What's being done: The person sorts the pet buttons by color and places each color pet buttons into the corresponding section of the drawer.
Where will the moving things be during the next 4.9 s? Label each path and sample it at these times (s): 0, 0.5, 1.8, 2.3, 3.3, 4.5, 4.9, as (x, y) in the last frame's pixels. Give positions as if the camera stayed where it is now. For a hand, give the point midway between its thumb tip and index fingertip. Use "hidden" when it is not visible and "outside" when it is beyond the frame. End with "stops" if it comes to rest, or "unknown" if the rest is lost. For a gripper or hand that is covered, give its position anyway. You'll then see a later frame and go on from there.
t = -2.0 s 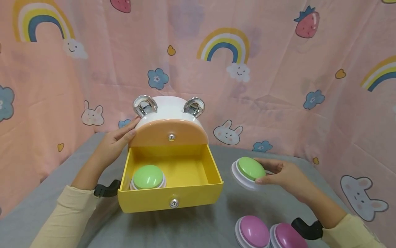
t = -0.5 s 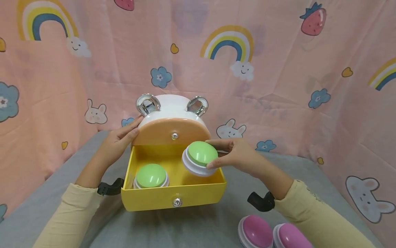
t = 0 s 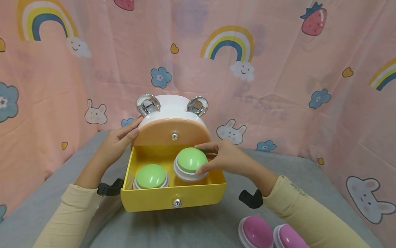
green pet button: (191, 164) (186, 171) (185, 173) (186, 174) (186, 174) (186, 174) (186, 168)
right hand: (199, 159) (193, 169) (194, 174) (197, 158) (181, 220) (179, 203) (180, 195)

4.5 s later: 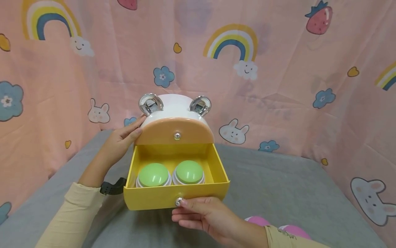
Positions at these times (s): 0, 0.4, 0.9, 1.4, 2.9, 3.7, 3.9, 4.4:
green pet button: (189, 173) (189, 168) (187, 159) (185, 153) hidden hidden hidden hidden
yellow drawer: (176, 179) (178, 175) (177, 169) (175, 163) (174, 154) stops
right hand: (182, 202) (183, 195) (183, 183) (179, 173) (179, 158) (181, 178) (180, 177) (179, 174)

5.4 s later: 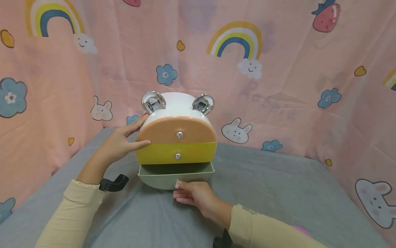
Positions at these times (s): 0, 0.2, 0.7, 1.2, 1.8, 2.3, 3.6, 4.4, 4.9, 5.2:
pale green drawer: (176, 176) (176, 178) (177, 186) (177, 193) stops
pink pet button: (258, 234) (258, 234) (258, 234) (258, 234) (258, 234) (258, 234) (258, 234) (267, 231) (266, 222) (263, 206)
right hand: (181, 183) (181, 188) (181, 204) (183, 217) (182, 223) (209, 226) (264, 218) (266, 226) (262, 218) (252, 200)

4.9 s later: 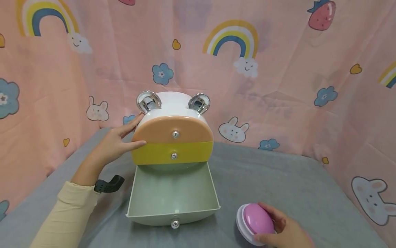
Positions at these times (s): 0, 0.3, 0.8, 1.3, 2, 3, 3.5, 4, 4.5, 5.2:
pink pet button: (255, 223) (245, 207) (211, 189) (185, 189) (168, 196) (163, 200) (164, 201) (165, 201) (169, 203) (169, 203)
right hand: (259, 217) (249, 199) (217, 182) (190, 183) (174, 190) (169, 197) (170, 198) (170, 198) (179, 195) (233, 195)

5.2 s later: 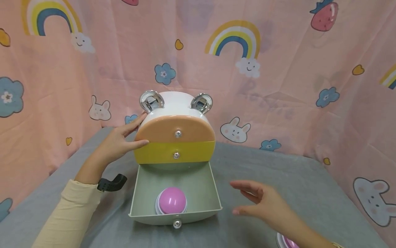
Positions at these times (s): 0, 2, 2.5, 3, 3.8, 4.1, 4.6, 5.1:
pink pet button: (287, 242) (287, 242) (289, 234) (290, 231) (277, 221) (273, 211) (250, 191) (206, 178)

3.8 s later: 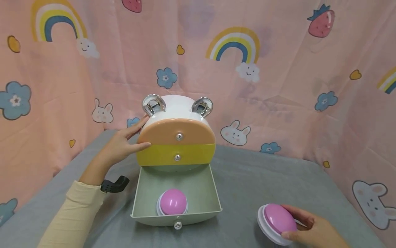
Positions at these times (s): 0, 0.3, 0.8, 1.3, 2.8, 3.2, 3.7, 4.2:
pink pet button: (277, 223) (272, 213) (250, 193) (207, 180) (194, 182) (193, 183) (193, 184) (188, 179)
right hand: (285, 215) (281, 204) (257, 185) (215, 173) (198, 180) (197, 181) (197, 181) (196, 185)

